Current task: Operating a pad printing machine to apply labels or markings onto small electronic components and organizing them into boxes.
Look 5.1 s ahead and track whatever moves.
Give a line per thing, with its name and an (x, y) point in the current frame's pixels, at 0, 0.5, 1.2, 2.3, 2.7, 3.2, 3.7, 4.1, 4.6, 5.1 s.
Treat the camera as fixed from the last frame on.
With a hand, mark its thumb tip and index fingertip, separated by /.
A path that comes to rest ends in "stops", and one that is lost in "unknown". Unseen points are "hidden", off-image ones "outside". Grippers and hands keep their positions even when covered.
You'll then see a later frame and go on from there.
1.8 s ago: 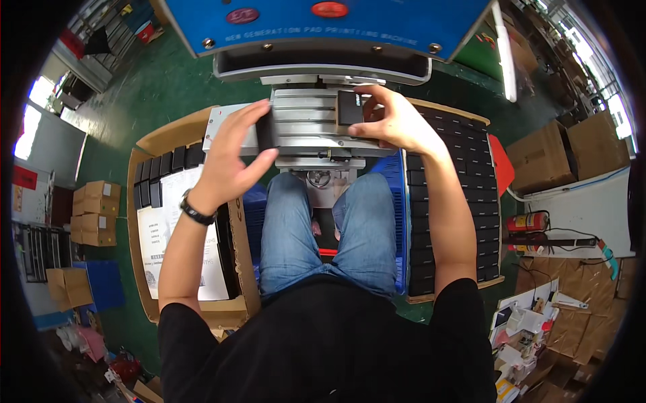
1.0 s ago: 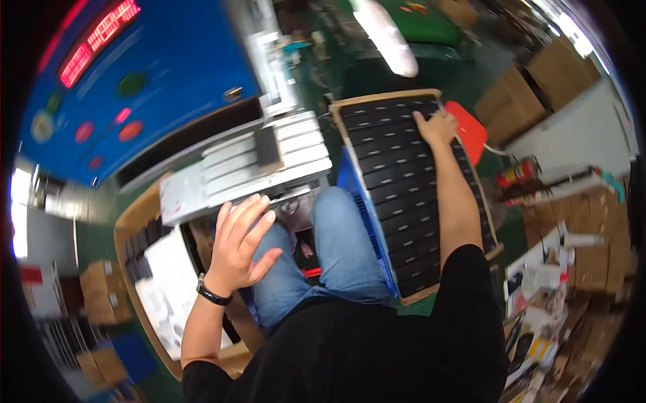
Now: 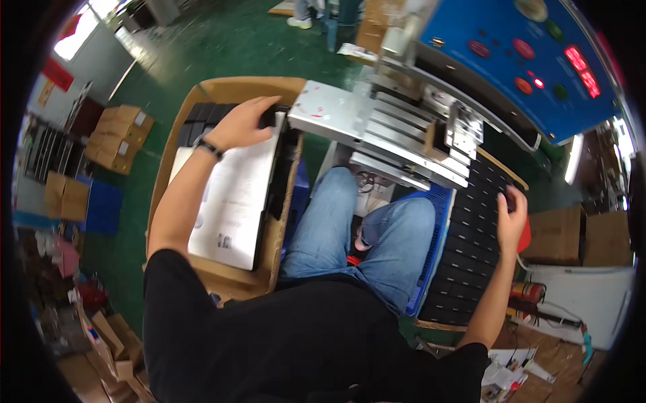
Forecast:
small black plastic casing: (441, 137) (441, 137) (524, 216) hidden hidden hidden hidden hidden hidden hidden
small black plastic casing: (268, 118) (316, 121) (440, 133) (440, 133) (440, 133) (442, 136) (490, 183) (489, 206) (470, 176) hidden
small black plastic casing: hidden hidden hidden (265, 119) (264, 117) (315, 99) (442, 133) stops
left hand: (264, 127)/(278, 100) (313, 143)/(326, 103) (421, 180)/(439, 148) (256, 128)/(274, 111) (263, 126)/(263, 109) (315, 111)/(318, 96) (427, 137)/(444, 127) (432, 161)/(446, 141) (384, 208)/(404, 184) (236, 117)/(248, 96)
right hand: (501, 198)/(507, 189) (442, 158)/(445, 136) (514, 207)/(523, 216) (512, 203)/(518, 198) (461, 174)/(463, 160) (435, 157)/(445, 128) (473, 197)/(492, 180) (477, 208)/(490, 208) (455, 173)/(477, 182) (471, 186)/(488, 185)

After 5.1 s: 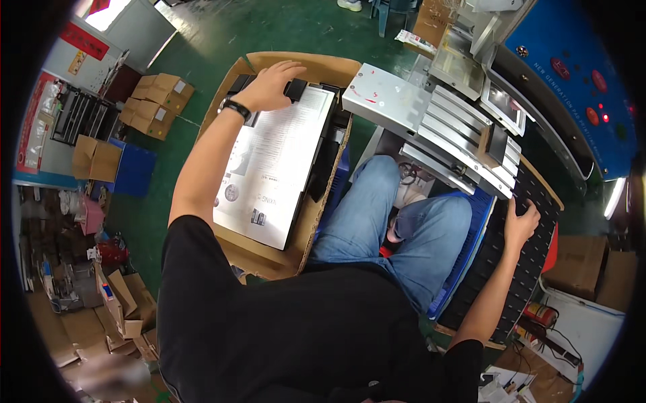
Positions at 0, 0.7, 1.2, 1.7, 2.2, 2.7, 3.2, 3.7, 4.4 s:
small black plastic casing: (497, 144) (497, 144) (497, 144) (534, 178) (525, 214) hidden hidden hidden hidden
small black plastic casing: (294, 90) (294, 120) (348, 109) (497, 146) (497, 144) (497, 144) (497, 144) (497, 144) (541, 210)
small black plastic casing: hidden (308, 105) (308, 105) (308, 105) (308, 105) (308, 105) (312, 96) (344, 112) (465, 132)
left hand: (288, 90)/(302, 70) (284, 132)/(306, 105) (349, 123)/(362, 99) (484, 158)/(504, 133) (451, 209)/(476, 186) (292, 110)/(304, 92) (309, 108)/(319, 99) (352, 122)/(363, 104) (491, 139)/(499, 122)
right hand: (512, 200)/(529, 203) (522, 196)/(531, 188) (501, 174)/(508, 154) (513, 189)/(529, 176) (517, 204)/(530, 218) (535, 210)/(544, 213) (532, 193)/(537, 185) (502, 173)/(509, 159) (524, 216)/(542, 206)

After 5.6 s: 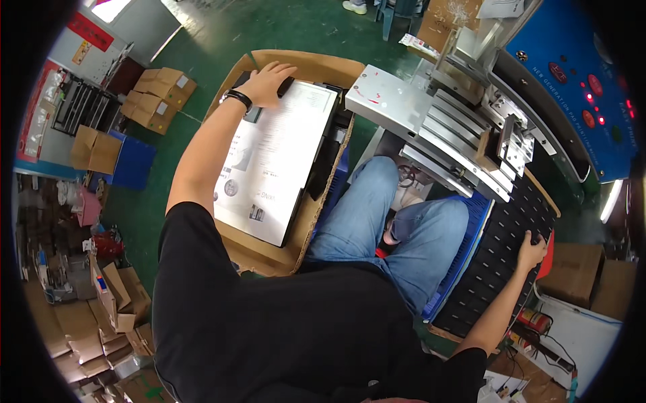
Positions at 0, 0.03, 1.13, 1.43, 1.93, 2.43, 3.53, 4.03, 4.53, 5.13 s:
small black plastic casing: (494, 145) (494, 145) (518, 192) (530, 250) (533, 230) hidden hidden hidden hidden hidden
small black plastic casing: (285, 87) (286, 87) (493, 152) (497, 147) (497, 147) (497, 147) (541, 208) (545, 247) hidden hidden
small black plastic casing: hidden hidden (304, 115) (304, 115) (304, 115) (297, 112) (492, 152) (497, 147) stops
left hand: (275, 93)/(296, 69) (275, 94)/(295, 71) (477, 160)/(498, 137) (469, 193)/(492, 164) (304, 129)/(318, 100) (299, 124)/(305, 108) (480, 168)/(506, 149) (429, 209)/(459, 181) (257, 122)/(252, 99) (282, 145)/(271, 123)
right hand: (532, 233)/(541, 240) (532, 234)/(541, 240) (520, 212)/(532, 200) (533, 243)/(537, 255) (537, 224)/(541, 239) (542, 217)/(548, 212) (523, 214)/(540, 201) (540, 238)/(543, 253) (538, 231)/(540, 231) (547, 231)/(549, 227)

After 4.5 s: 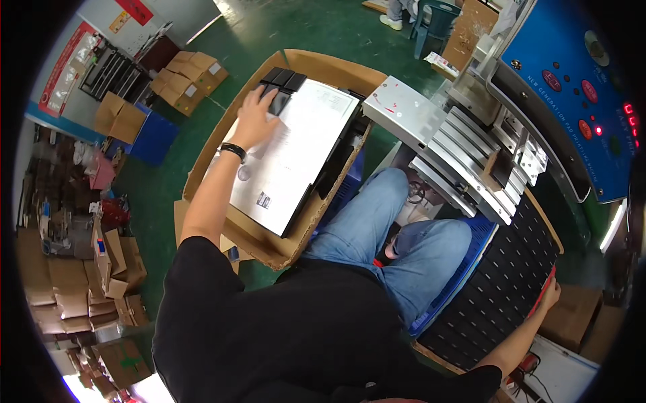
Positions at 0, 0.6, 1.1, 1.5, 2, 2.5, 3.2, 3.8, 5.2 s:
small black plastic casing: (502, 167) (502, 167) (502, 167) (535, 195) (538, 267) (465, 276) (506, 314) outside hidden
small black plastic casing: hidden (310, 122) (320, 116) (490, 169) (502, 171) stops
small black plastic casing: hidden hidden hidden (314, 121) (314, 121) (314, 121) (288, 133) (277, 106) (384, 127)
left hand: (279, 116)/(277, 94) (299, 142)/(292, 119) (316, 132)/(330, 104) (478, 176)/(503, 150) (484, 194)/(504, 168) (434, 268)/(466, 249) (358, 148)/(372, 132) (290, 116)/(292, 95) (376, 148)/(385, 117)
right hand: (538, 266)/(540, 266) (548, 266)/(550, 263) (509, 197)/(519, 177) (512, 211)/(533, 191) (534, 271)/(525, 261) (454, 299)/(463, 255) (481, 300)/(506, 298) outside (501, 219)/(502, 214)

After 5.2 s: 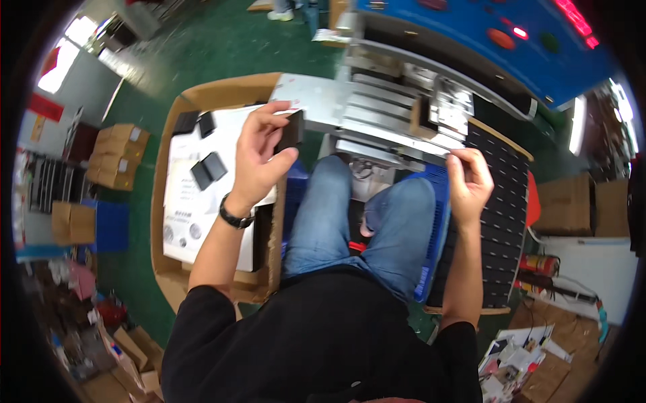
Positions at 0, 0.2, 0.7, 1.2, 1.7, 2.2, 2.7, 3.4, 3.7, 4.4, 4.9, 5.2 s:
small black plastic casing: (427, 113) (427, 113) (430, 113) (497, 190) (470, 165) hidden hidden hidden hidden hidden hidden hidden
small black plastic casing: (290, 131) (309, 131) (380, 104) (430, 123) (424, 113) (424, 113) (424, 113) (474, 130) (505, 192) hidden hidden hidden
small black plastic casing: (214, 166) (214, 166) (214, 166) (214, 166) (214, 166) (215, 166) (222, 153) (429, 117) (430, 124) (428, 114) stops
small black plastic casing: hidden hidden hidden hidden hidden hidden hidden (221, 170) (221, 170) (213, 167) (224, 153) (248, 131)
left hand: (292, 154)/(287, 121) (311, 160)/(314, 110) (369, 132)/(385, 88) (423, 142)/(437, 113) (310, 192)/(318, 168) (218, 182)/(207, 151) (231, 169)/(233, 141) (420, 131)/(440, 102) (421, 153)/(434, 124) (215, 171)/(203, 143) (230, 165)/(229, 143) (251, 145)/(247, 120)
right hand: (450, 160)/(450, 155) (447, 160)/(446, 154) (426, 135)/(430, 107) (481, 190)/(494, 191) (457, 162)/(481, 171) (484, 158)/(489, 151) (450, 145)/(452, 139) (458, 151)/(472, 127) (489, 192)/(500, 194) (499, 175)/(504, 178) (458, 147)/(457, 149) (449, 139)/(455, 130)

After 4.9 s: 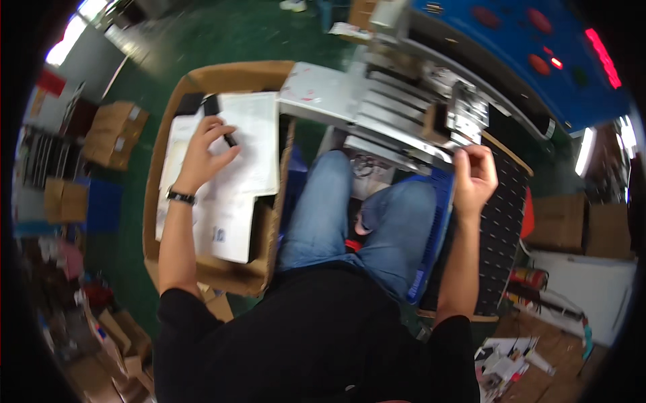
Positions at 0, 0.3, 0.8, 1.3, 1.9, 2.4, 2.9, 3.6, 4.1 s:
small black plastic casing: (441, 120) (441, 120) (473, 127) (510, 211) (505, 200) hidden hidden hidden hidden
small black plastic casing: (229, 138) (259, 117) (431, 118) (442, 118) (442, 118) (442, 118) (442, 118) (519, 195) (511, 205)
small black plastic casing: (204, 160) (204, 160) (204, 160) (204, 160) (200, 161) (226, 149) (315, 119) (443, 120) (445, 111)
left hand: (233, 151)/(234, 129) (259, 132)/(258, 106) (416, 131)/(438, 102) (414, 188)/(438, 154) (203, 179)/(205, 156) (242, 155)/(239, 127) (315, 139)/(327, 106) (431, 136)/(443, 109) (432, 165)/(447, 129)
right hand: (466, 154)/(465, 156) (459, 146)/(465, 138) (451, 146)/(468, 120) (501, 200)/(512, 209) (496, 194)/(505, 198) (498, 165)/(503, 156) (450, 140)/(456, 125) (504, 197)/(513, 194) (506, 200)/(518, 212)

